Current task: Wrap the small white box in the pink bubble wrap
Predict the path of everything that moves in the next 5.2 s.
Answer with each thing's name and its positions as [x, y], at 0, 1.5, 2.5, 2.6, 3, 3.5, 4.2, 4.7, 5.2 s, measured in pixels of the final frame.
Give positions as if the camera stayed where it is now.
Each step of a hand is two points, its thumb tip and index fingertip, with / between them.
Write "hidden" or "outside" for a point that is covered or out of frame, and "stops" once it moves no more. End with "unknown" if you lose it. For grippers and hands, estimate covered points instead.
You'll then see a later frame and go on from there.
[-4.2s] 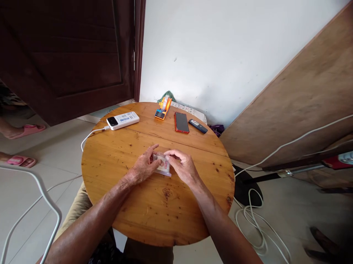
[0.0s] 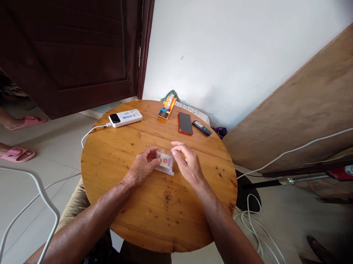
pink bubble wrap sheet: [165, 163] [167, 162] [169, 160] [169, 160] [167, 164] [165, 167] [169, 161] [166, 158] [164, 156]
left hand: [161, 159]/[158, 150] [164, 162]/[161, 147] [162, 160]/[163, 150] [162, 160]/[163, 150] [163, 161]/[164, 150] [163, 159]/[164, 147] [159, 162]/[160, 153] [151, 151]/[148, 155] [147, 149]/[142, 140]
right hand: [175, 150]/[172, 153] [170, 148]/[172, 140] [181, 142]/[183, 137] [182, 142]/[184, 137] [185, 141]/[187, 137] [169, 157]/[173, 162] [179, 151]/[178, 151] [183, 147]/[185, 155] [187, 148]/[187, 146]

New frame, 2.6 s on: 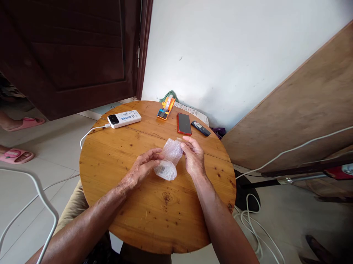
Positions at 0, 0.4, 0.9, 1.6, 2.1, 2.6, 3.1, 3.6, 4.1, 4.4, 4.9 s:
pink bubble wrap sheet: [168, 161] [166, 165] [164, 167] [168, 161] [165, 158] [163, 156] [159, 156] [158, 165] [161, 170] stops
left hand: [161, 161]/[162, 151] [161, 162]/[163, 151] [161, 160]/[162, 148] [158, 163]/[159, 154] [149, 152]/[147, 156] [146, 150]/[141, 141] [148, 153]/[148, 148] [147, 152]/[148, 148] [142, 158]/[148, 151] [142, 157]/[148, 154] [149, 166]/[161, 151]
right hand: [181, 143]/[182, 137] [184, 142]/[186, 138] [168, 158]/[172, 162] [178, 152]/[177, 151] [182, 148]/[184, 156] [186, 148]/[186, 147] [167, 168]/[165, 155] [168, 206]/[172, 213] [178, 180]/[172, 176] [178, 171]/[178, 168] [177, 173]/[170, 159]

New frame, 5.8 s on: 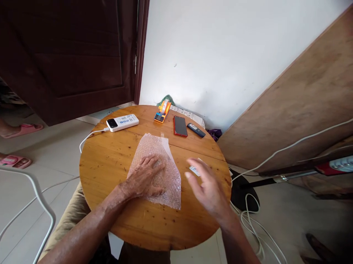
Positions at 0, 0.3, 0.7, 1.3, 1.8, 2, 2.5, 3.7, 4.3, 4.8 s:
small white box with red logo: [196, 169] [196, 169] [196, 169] [196, 169] [196, 169] [200, 166] [150, 177] [161, 166] stops
left hand: [162, 191]/[165, 166] [161, 190]/[165, 164] [151, 169]/[152, 158] [158, 179]/[159, 163] [167, 194]/[170, 176] [167, 194]/[169, 176] [166, 188]/[171, 168] [146, 164]/[151, 164] [145, 165]/[154, 157] [150, 169]/[160, 155]
right hand: [187, 172]/[185, 160] [163, 159]/[161, 153] [173, 160]/[174, 156] [179, 159]/[177, 157] [182, 158]/[182, 150] [197, 167]/[199, 157] [152, 173]/[149, 160] [163, 171]/[161, 163] [160, 171]/[157, 158] [168, 191]/[168, 184]

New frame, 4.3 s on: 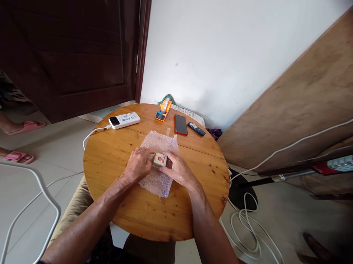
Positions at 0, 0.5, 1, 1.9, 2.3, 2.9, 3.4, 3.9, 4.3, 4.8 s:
pink bubble wrap sheet: [158, 164] [159, 165] [159, 161] [163, 153] [162, 153] [162, 153] [161, 150] [161, 151] [160, 151] [164, 150]
left hand: [147, 161]/[155, 154] [151, 166]/[161, 152] [152, 165]/[161, 152] [157, 157]/[156, 154] [158, 156]/[157, 156] [156, 155]/[155, 157] [155, 154]/[154, 154] [140, 153]/[140, 147] [137, 155]/[131, 150] [150, 156]/[149, 157]
right hand: [161, 168]/[158, 155] [169, 186]/[168, 180] [169, 188]/[165, 195] [172, 157]/[169, 160] [172, 156]/[170, 158] [173, 155]/[171, 157] [158, 165]/[157, 162] [157, 165]/[153, 157] [155, 164]/[152, 157] [153, 165]/[153, 158]

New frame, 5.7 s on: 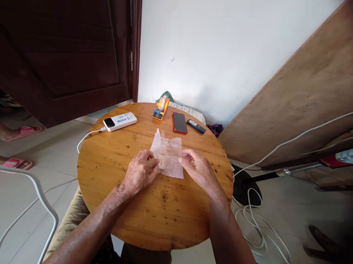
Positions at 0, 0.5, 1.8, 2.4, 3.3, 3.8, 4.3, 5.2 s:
left hand: [154, 164]/[159, 163] [155, 165]/[162, 163] [162, 164]/[159, 158] [154, 169]/[161, 166] [154, 170]/[162, 165] [156, 170]/[165, 162] [158, 172]/[166, 168] [159, 170]/[167, 165]
right hand: [181, 159]/[180, 156] [175, 166]/[178, 154] [168, 161]/[167, 149] [169, 152]/[155, 148] [170, 143]/[168, 147] [174, 147]/[176, 145] [165, 144]/[167, 147] [165, 140]/[165, 142]

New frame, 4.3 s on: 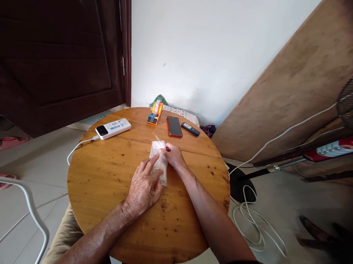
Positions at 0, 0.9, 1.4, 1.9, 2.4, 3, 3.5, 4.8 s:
small white box with red logo: hidden hidden hidden [155, 173] [157, 173] [157, 173] [157, 180] [157, 177]
pink bubble wrap sheet: [159, 161] [158, 158] [159, 160] [155, 171] [158, 173] [158, 170] [157, 173] [157, 174]
left hand: [155, 180]/[164, 175] [156, 178]/[164, 172] [156, 175]/[162, 169] [155, 174]/[152, 157] [151, 175]/[157, 162] [155, 168]/[153, 164] [159, 174]/[149, 153] [157, 173]/[148, 150]
right hand: [160, 150]/[163, 152] [161, 146]/[161, 148] [158, 151]/[160, 155] [162, 179]/[152, 173] [163, 172]/[153, 170] [156, 177]/[160, 151] [165, 168]/[162, 154] [163, 151]/[162, 156]

